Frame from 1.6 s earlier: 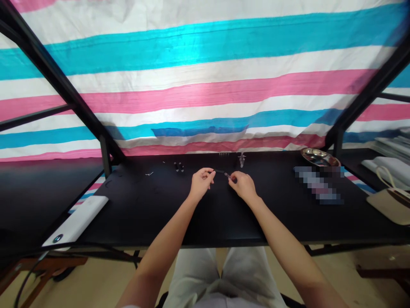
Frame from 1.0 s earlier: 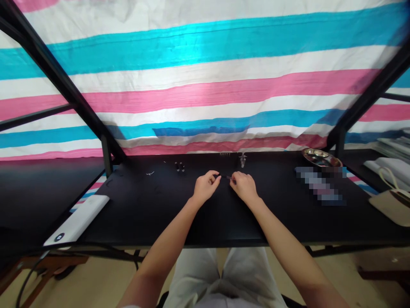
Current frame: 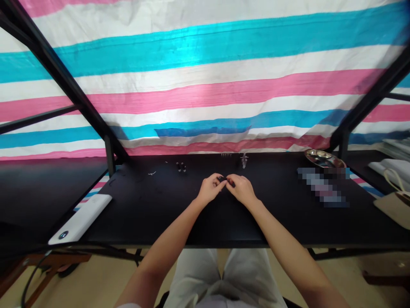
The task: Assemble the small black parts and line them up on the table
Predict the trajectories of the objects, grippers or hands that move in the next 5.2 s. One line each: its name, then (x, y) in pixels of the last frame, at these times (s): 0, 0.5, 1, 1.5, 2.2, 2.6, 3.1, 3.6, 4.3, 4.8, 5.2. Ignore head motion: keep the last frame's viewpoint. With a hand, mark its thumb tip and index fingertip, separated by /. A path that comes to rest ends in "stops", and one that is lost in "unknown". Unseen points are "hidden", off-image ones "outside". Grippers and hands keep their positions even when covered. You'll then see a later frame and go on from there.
small black tube with silver ends: (222, 178) (191, 167) stops
small black tube with silver ends: hidden hidden hidden hidden hidden hidden (237, 159) (231, 162) (233, 163) (234, 168) (235, 163)
left hand: (226, 182)/(223, 180) (195, 167)/(194, 170) (190, 171)/(188, 171) (192, 173)/(190, 175) (233, 188)/(232, 188) (236, 172)/(235, 170) (236, 170)/(237, 160) (231, 162)/(230, 163) (233, 163)/(231, 162) (237, 169)/(237, 167) (236, 166)/(234, 168)
right hand: (227, 182)/(227, 181) (225, 184)/(223, 183) (225, 186)/(222, 186) (229, 184)/(228, 184) (244, 169)/(246, 168) (243, 167)/(245, 167) (244, 167)/(244, 168) (242, 169)/(243, 170) (242, 172)/(242, 170) (237, 171)/(238, 173) (237, 168)/(238, 171)

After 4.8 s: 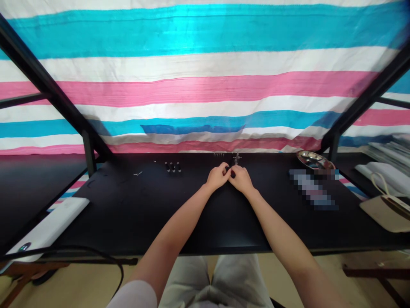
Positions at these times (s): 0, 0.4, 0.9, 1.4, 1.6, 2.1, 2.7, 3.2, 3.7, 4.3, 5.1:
small black tube with silver ends: (227, 169) (227, 164) (212, 168) (190, 171) (184, 169) stops
small black tube with silver ends: hidden hidden hidden hidden hidden hidden hidden hidden hidden (227, 163) (209, 172)
small clear insert with black cap: hidden hidden hidden hidden hidden hidden (237, 164) (236, 163) (236, 162) (237, 163) (222, 170)
left hand: (230, 171)/(230, 169) (229, 167)/(227, 170) (215, 171)/(213, 172) (191, 175)/(190, 176) (187, 173)/(186, 173) (187, 172)/(185, 172) (186, 173)/(186, 175) (209, 182)/(208, 184) (227, 174)/(229, 164) (228, 168)/(228, 165) (210, 174)/(208, 172)
right hand: (229, 173)/(231, 175) (230, 170)/(231, 173) (227, 174)/(225, 174) (229, 174)/(226, 176) (229, 174)/(226, 176) (228, 175)/(226, 176) (236, 170)/(239, 168) (235, 165)/(237, 166) (236, 165)/(237, 166) (237, 166)/(237, 167) (227, 174)/(227, 174)

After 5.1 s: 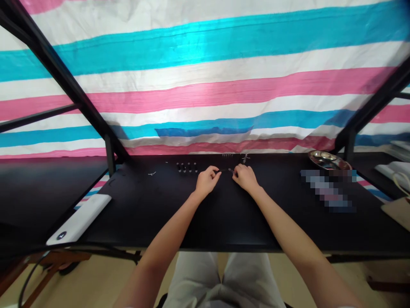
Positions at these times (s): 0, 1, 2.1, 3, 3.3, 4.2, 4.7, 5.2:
small black tube with silver ends: (218, 172) (219, 176) (221, 179) (219, 176) (218, 175) (201, 169) stops
small clear insert with black cap: (231, 170) (228, 176) (227, 180) hidden hidden hidden hidden hidden
left hand: (220, 174)/(218, 172) (219, 178)/(218, 175) (223, 181)/(221, 178) (222, 178)/(220, 178) (221, 178)/(218, 179) (203, 172)/(201, 173) (204, 172)/(201, 172) (206, 175)/(203, 179)
right hand: (236, 173)/(236, 174) (232, 177)/(233, 177) (228, 180)/(228, 180) (224, 181)/(226, 182) (222, 180)/(223, 181) (222, 181)/(218, 182) (234, 171)/(233, 173) (241, 164)/(250, 155)

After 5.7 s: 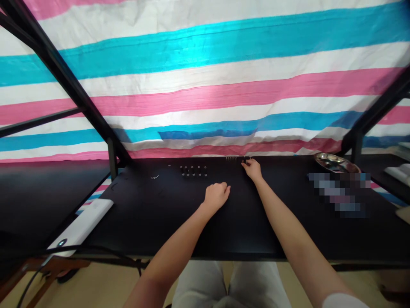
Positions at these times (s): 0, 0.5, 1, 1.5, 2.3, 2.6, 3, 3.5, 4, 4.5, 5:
small black tube with silver ends: hidden (224, 178) (224, 179) (228, 176) (231, 180) (232, 182) (234, 184) (230, 180) (229, 176) (212, 171) (213, 171)
small clear insert with black cap: (245, 161) (233, 169) (231, 181) (237, 173) (237, 177) (238, 178) hidden hidden hidden hidden hidden
left hand: (229, 187)/(225, 192) (226, 184)/(225, 174) (225, 180)/(225, 179) (224, 178)/(225, 176) (229, 182)/(229, 179) (232, 185)/(231, 181) (234, 187)/(232, 185) (228, 182)/(227, 181) (229, 184)/(230, 184) (229, 184)/(227, 190) (229, 184)/(229, 188)
right hand: (242, 162)/(242, 165) (234, 170)/(227, 164) (234, 179)/(224, 173) (241, 173)/(236, 163) (241, 174)/(235, 164) (242, 175)/(236, 165) (240, 176)/(233, 166) (234, 179)/(230, 169) (230, 179)/(230, 180) (211, 175)/(215, 175) (215, 177)/(217, 173)

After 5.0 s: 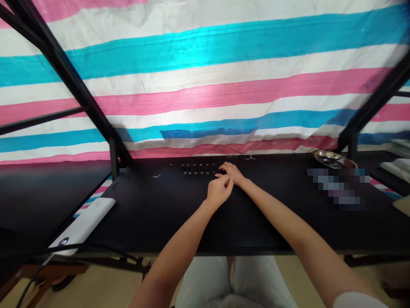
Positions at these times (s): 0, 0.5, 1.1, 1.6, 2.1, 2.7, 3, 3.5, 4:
left hand: (231, 179)/(231, 184) (238, 184)/(239, 179) (245, 196)/(242, 182) (246, 195)/(242, 181) unknown
right hand: (217, 175)/(219, 171) (258, 170)/(258, 166) unknown

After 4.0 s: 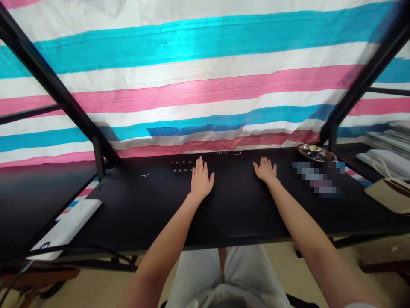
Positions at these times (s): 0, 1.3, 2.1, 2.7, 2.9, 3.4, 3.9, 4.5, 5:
small black tube with silver ends: hidden (207, 164) (221, 170) (221, 170) stops
small clear insert with black cap: hidden hidden hidden hidden hidden (226, 170) (230, 163) (223, 173) (223, 175)
left hand: (213, 173)/(207, 162) (212, 173)/(213, 165) (218, 177)/(224, 170) (220, 171)/(218, 171) (221, 173)/(219, 171) (220, 174)/(218, 171) (221, 174)/(218, 173) stops

